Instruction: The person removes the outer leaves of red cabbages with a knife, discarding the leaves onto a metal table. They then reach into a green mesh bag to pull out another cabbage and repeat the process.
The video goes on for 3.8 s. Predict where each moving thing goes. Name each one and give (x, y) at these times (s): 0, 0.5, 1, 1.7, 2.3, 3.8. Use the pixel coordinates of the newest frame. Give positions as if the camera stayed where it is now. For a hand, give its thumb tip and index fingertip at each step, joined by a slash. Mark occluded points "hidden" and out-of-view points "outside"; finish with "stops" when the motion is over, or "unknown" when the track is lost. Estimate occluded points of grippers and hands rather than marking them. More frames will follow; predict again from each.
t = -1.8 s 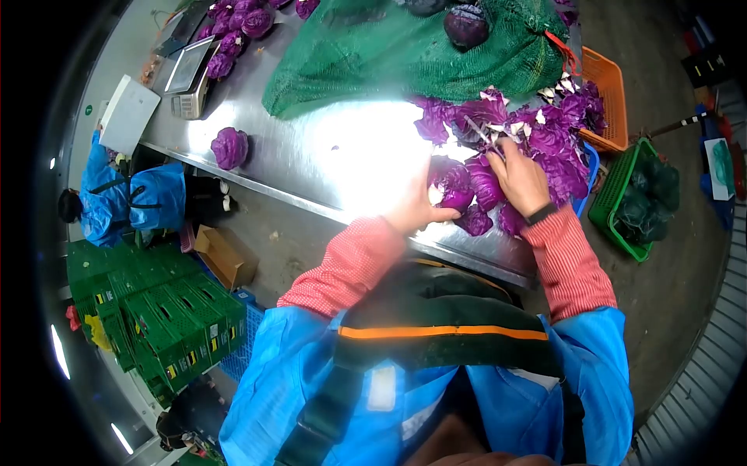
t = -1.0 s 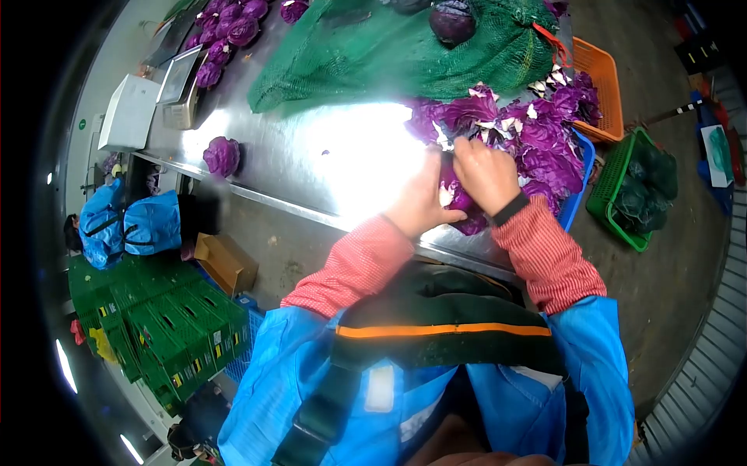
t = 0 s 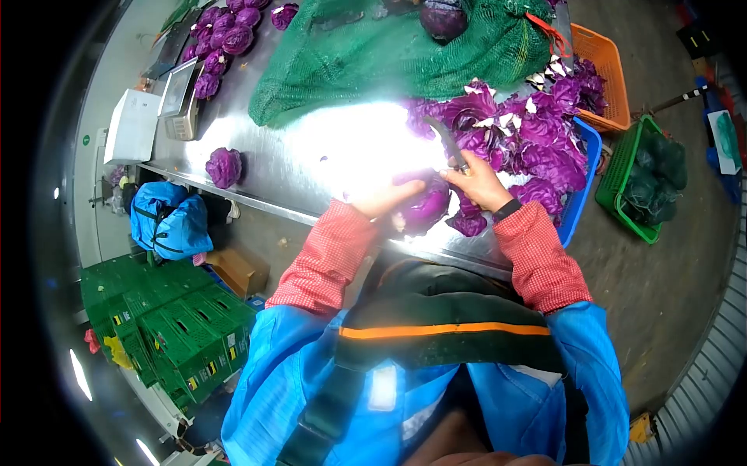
red cabbage head: (421, 199) (411, 205) (414, 172) (434, 156) (425, 154) (416, 183)
curved knife with yellow handle: (449, 143) (441, 143) (440, 142) (453, 159) (441, 128) hidden
left hand: (427, 187)/(417, 169) (411, 203)/(408, 175) (399, 168)/(393, 152) (458, 172)/(422, 133) (447, 165)/(416, 128) (430, 198)/(410, 152)
right hand: (443, 170)/(446, 162) (444, 157)/(455, 159) (436, 166)/(444, 149) (469, 174)/(477, 181) (443, 140)/(462, 136) (423, 158)/(429, 156)

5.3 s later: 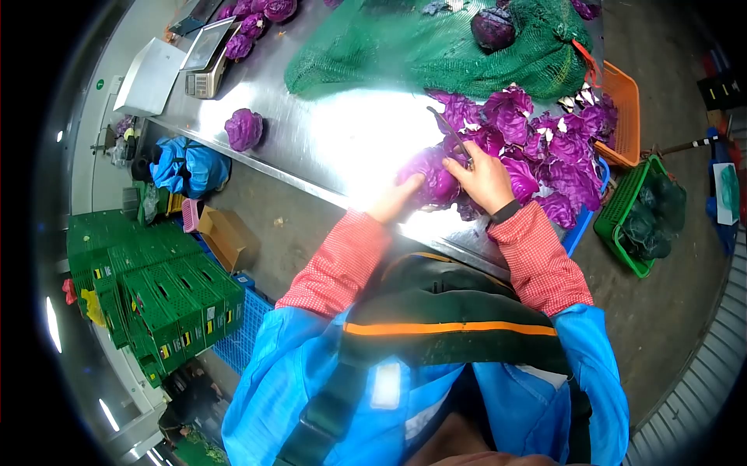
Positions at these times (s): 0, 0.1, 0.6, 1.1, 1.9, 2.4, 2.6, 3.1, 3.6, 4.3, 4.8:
red cabbage head: (430, 178) (432, 180) (429, 175) (441, 166) (465, 146) (443, 170) (435, 176) (436, 175) (430, 184) (424, 181) (407, 177)
curved knife with yellow handle: (453, 135) (451, 136) (457, 138) (462, 139) (478, 143) (457, 130) (472, 161) hidden hidden (452, 152) (488, 141)
left hand: (428, 176)/(424, 153) (429, 178)/(426, 154) (399, 168)/(418, 181) (449, 201)/(429, 139) (483, 166)/(449, 119) (460, 193)/(438, 144) (452, 187)/(422, 156) (455, 189)/(436, 144) (435, 213)/(422, 157) (437, 182)/(421, 155) (391, 157)/(405, 151)
right hand: (449, 161)/(460, 149) (453, 161)/(463, 148) (476, 162)/(493, 145) (470, 164)/(473, 156) (493, 156)/(499, 162) (466, 152)/(476, 147) (480, 156)/(491, 157) (491, 176)/(501, 178) (458, 141)/(465, 131) (451, 167)/(457, 159) (483, 158)/(496, 152)

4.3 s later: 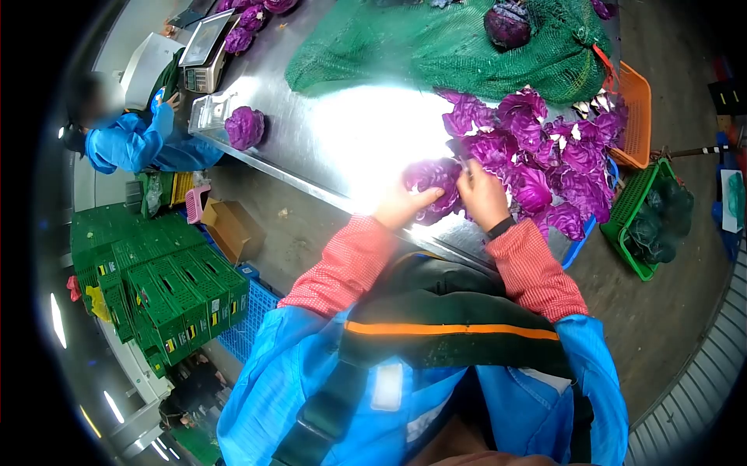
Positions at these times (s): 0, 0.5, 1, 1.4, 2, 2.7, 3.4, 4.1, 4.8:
red cabbage head: (432, 190) (415, 188) (453, 199) (458, 200) (470, 214) (473, 201) (481, 204) (463, 201) (453, 200)
curved knife with yellow handle: (462, 158) (500, 148) (500, 168) (499, 189) (491, 183) (515, 212) (529, 200) (503, 208) (489, 161)
left hand: (446, 196)/(430, 164) (398, 168)/(413, 160) (445, 173)/(449, 169) (448, 171)/(460, 172) (453, 183)/(464, 180) (454, 168)/(482, 180) (468, 170)/(487, 170) (446, 170)/(472, 172) (444, 166)/(479, 172)
right hand: (460, 174)/(467, 165) (494, 166)/(507, 160) (466, 210)/(469, 193) (493, 221)/(500, 203) (488, 219)/(494, 194) (492, 225)/(501, 179) (503, 215)/(513, 173) (480, 217)/(489, 182) (484, 205)/(493, 183)

